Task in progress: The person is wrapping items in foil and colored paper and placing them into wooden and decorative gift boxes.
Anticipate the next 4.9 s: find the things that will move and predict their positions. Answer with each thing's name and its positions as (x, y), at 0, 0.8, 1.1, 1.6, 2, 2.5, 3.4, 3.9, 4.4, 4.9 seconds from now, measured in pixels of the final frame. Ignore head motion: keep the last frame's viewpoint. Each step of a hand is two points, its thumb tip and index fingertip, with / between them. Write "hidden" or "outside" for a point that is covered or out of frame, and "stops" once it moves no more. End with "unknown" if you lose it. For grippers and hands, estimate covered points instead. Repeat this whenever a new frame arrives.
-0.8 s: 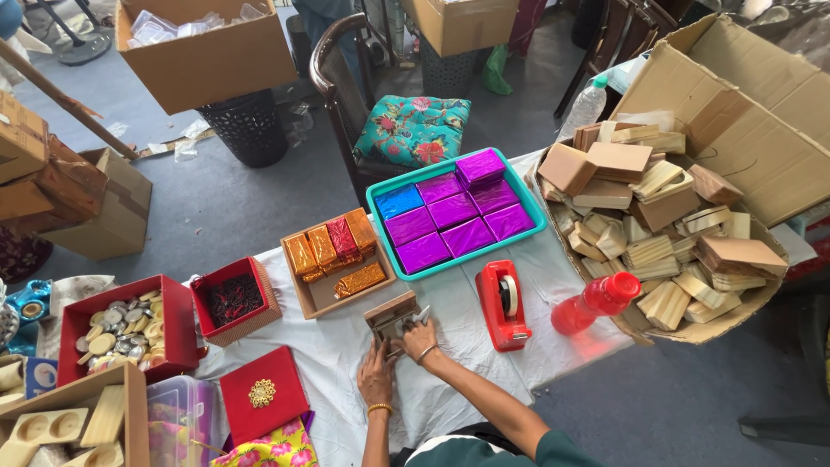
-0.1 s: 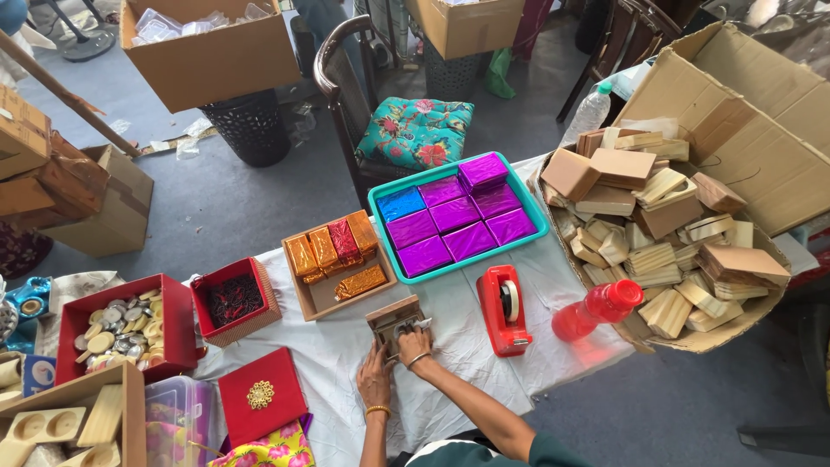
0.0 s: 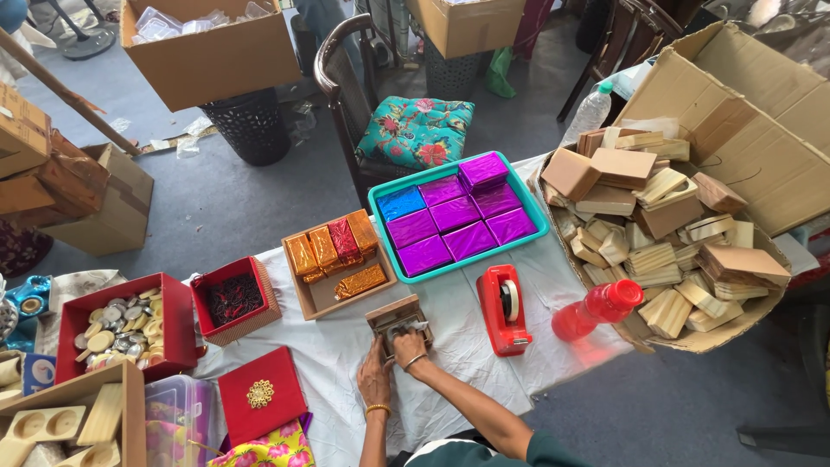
small grey-white wiping cloth: (410, 330) (408, 334) (399, 343) (394, 340) (397, 333) (391, 333) hidden hidden (414, 322) (412, 325)
right hand: (396, 348)/(399, 344) (390, 359)/(399, 344) (384, 359)/(392, 347) (398, 343)/(401, 343) (396, 342)/(397, 343) (391, 340)/(392, 340) (398, 335)/(399, 332) (401, 334)/(397, 334) (411, 334)/(411, 332) (396, 340)/(394, 337)

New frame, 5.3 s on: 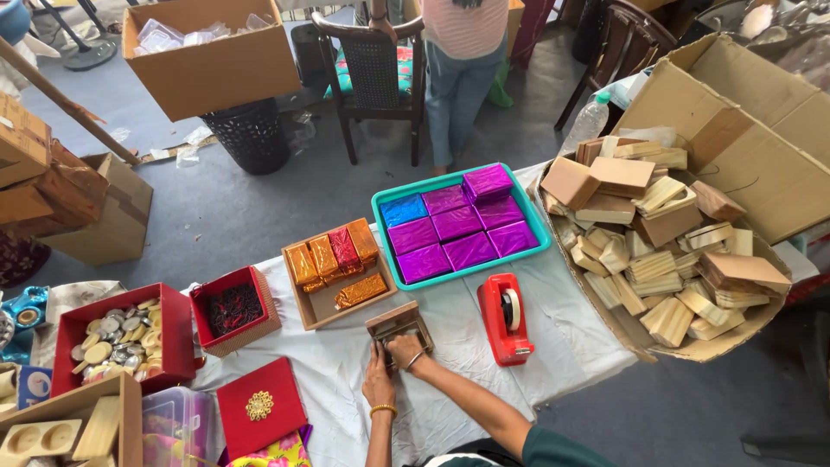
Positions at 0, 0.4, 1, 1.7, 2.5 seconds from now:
small grey-white wiping cloth: (413, 336) (412, 338) (414, 342) (406, 352) (417, 341)
right hand: (395, 350)/(395, 350) (410, 346)/(412, 346) (407, 358)/(410, 348) (394, 375)/(392, 356) (404, 361)/(403, 352)

